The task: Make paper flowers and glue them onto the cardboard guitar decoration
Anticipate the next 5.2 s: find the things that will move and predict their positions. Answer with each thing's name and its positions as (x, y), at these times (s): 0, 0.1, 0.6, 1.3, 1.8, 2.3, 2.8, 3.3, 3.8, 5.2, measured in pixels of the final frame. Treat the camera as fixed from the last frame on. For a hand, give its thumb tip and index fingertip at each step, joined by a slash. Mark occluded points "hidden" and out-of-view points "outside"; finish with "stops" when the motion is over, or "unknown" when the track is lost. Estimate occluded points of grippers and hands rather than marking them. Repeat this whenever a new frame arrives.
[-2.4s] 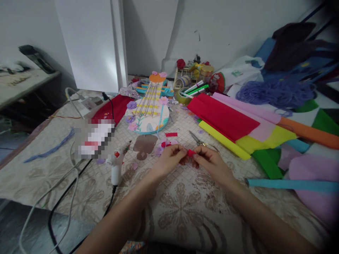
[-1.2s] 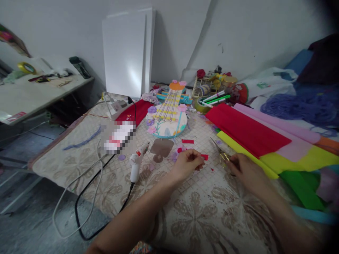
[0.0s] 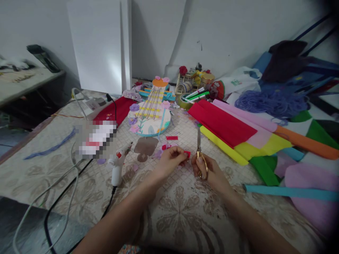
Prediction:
gold-handled scissors: (200, 154) (198, 158) (192, 167) (192, 166) (193, 166) (195, 167) (195, 168) (196, 170) (196, 170) (197, 162)
small folded red paper piece: (187, 155) (186, 153) (182, 149) (181, 148) (181, 148) (182, 148) (182, 150) (182, 152) (182, 152) (183, 149)
left hand: (191, 154)/(186, 157) (189, 152)/(184, 155) (184, 147)/(180, 151) (184, 147)/(180, 151) (184, 147)/(180, 151) (185, 148)/(180, 151) (184, 150)/(180, 152) (184, 151)/(180, 153) (184, 152)/(180, 154) (185, 148)/(180, 151)
right hand: (195, 158)/(193, 165) (195, 160)/(193, 168) (190, 171)/(193, 179) (190, 171)/(195, 179) (190, 170)/(195, 180) (192, 173)/(196, 180) (193, 174)/(199, 183) (198, 174)/(202, 185) (196, 176)/(203, 185) (196, 164)/(196, 175)

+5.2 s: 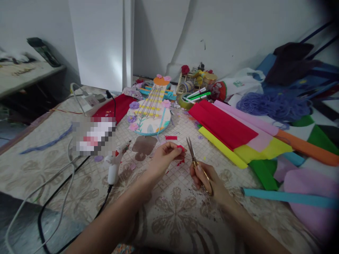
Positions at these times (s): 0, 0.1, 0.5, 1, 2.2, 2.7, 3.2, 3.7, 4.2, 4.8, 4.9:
right hand: (194, 165)/(193, 176) (192, 168)/(194, 179) (189, 171)/(194, 183) (188, 171)/(192, 181) (192, 169)/(193, 183) (188, 172)/(193, 182) (186, 171)/(192, 181) (191, 169)/(194, 182) (192, 170)/(197, 182) (194, 170)/(197, 182) (195, 170)/(200, 183)

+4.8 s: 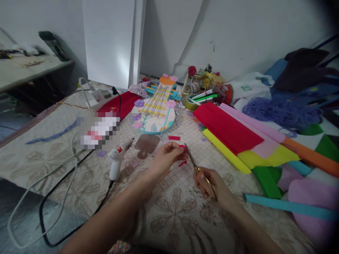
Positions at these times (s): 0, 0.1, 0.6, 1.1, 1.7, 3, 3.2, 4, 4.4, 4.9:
gold-handled scissors: (197, 169) (198, 170) (204, 174) (206, 176) (206, 177) (207, 178) (206, 178) (207, 168) (207, 168) (203, 168)
small folded red paper piece: (183, 148) (182, 148) (184, 155) (185, 156) (185, 157) (184, 158) (184, 158) (186, 158) (194, 165) (193, 164)
left hand: (186, 149)/(181, 152) (186, 150)/(181, 152) (187, 156)/(182, 157) (187, 159)/(183, 159) (187, 159)/(183, 160) (186, 161)/(184, 161) (186, 161)/(184, 161) (188, 160)/(185, 161) (193, 169)/(193, 171) (191, 166)/(195, 168)
right hand: (197, 172)/(199, 185) (198, 172)/(201, 186) (206, 178)/(212, 190) (205, 181)/(214, 189) (203, 182)/(214, 191) (204, 183)/(213, 192) (204, 183)/(214, 192) (200, 175)/(204, 182) (196, 169)/(196, 166) (195, 168)/(197, 171)

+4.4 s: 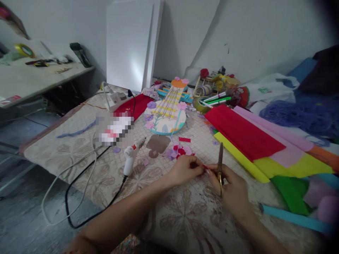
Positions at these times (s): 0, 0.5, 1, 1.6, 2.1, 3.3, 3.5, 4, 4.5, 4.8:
gold-handled scissors: (220, 172) (215, 171) (209, 165) (220, 159) (220, 159) (208, 174) (207, 174) (207, 173) (208, 174) (210, 175)
small folded red paper piece: (205, 168) (205, 167) (203, 163) (205, 165) (205, 165) (196, 151) stops
left hand: (204, 171)/(204, 174) (203, 169)/(206, 171) (202, 159)/(205, 168) (204, 165)/(200, 165) (205, 163)/(200, 163) (198, 151)/(193, 154) stops
right hand: (208, 172)/(208, 169) (206, 171)/(208, 174) (207, 168)/(209, 170) (207, 165)/(207, 168) (209, 163)/(209, 170) (204, 177)/(210, 189) (203, 177)/(209, 189) (202, 176)/(208, 188) (203, 176)/(208, 188) (205, 178)/(210, 190)

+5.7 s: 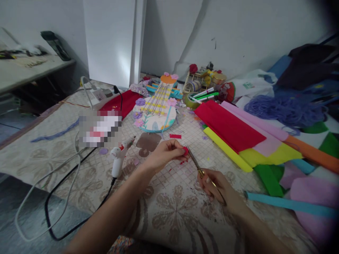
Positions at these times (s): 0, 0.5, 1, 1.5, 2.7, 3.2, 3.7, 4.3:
gold-handled scissors: (201, 172) (202, 173) (201, 173) (198, 168) (197, 170) (201, 166) (198, 161) (196, 172)
left hand: (189, 151)/(183, 152) (188, 152)/(182, 153) (189, 151)/(182, 152) (189, 147)/(184, 151) (187, 147)/(184, 150) (187, 146)/(183, 150) (183, 155)/(181, 156) (180, 156)/(177, 158)
right hand: (202, 176)/(205, 189) (201, 176)/(206, 188) (201, 175)/(205, 187) (194, 172)/(197, 183) (191, 173)/(196, 182) (195, 168)/(198, 176) (203, 167)/(204, 165) (196, 160)/(192, 160)

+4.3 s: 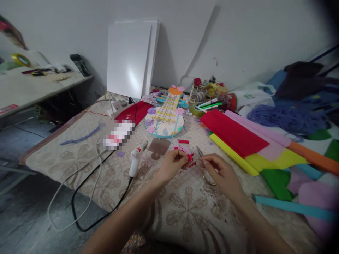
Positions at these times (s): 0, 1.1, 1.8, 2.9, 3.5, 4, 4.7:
small folded red paper piece: (190, 157) (182, 152) (182, 152) (182, 152) hidden hidden hidden
red paper strip: (184, 142) (184, 142) (184, 142) (184, 140) (191, 150) (194, 154) (195, 155)
left hand: (191, 158)/(188, 160) (176, 170)/(179, 173) (175, 168)/(176, 171) (183, 165)/(187, 166) (186, 155)/(185, 153) (186, 157)/(189, 154) (185, 160)/(189, 159)
right hand: (206, 162)/(201, 162) (189, 153)/(187, 155) (193, 149)/(192, 151) (189, 142)/(186, 143) (190, 155)/(190, 155) (192, 154)/(192, 158) (193, 155)/(194, 159)

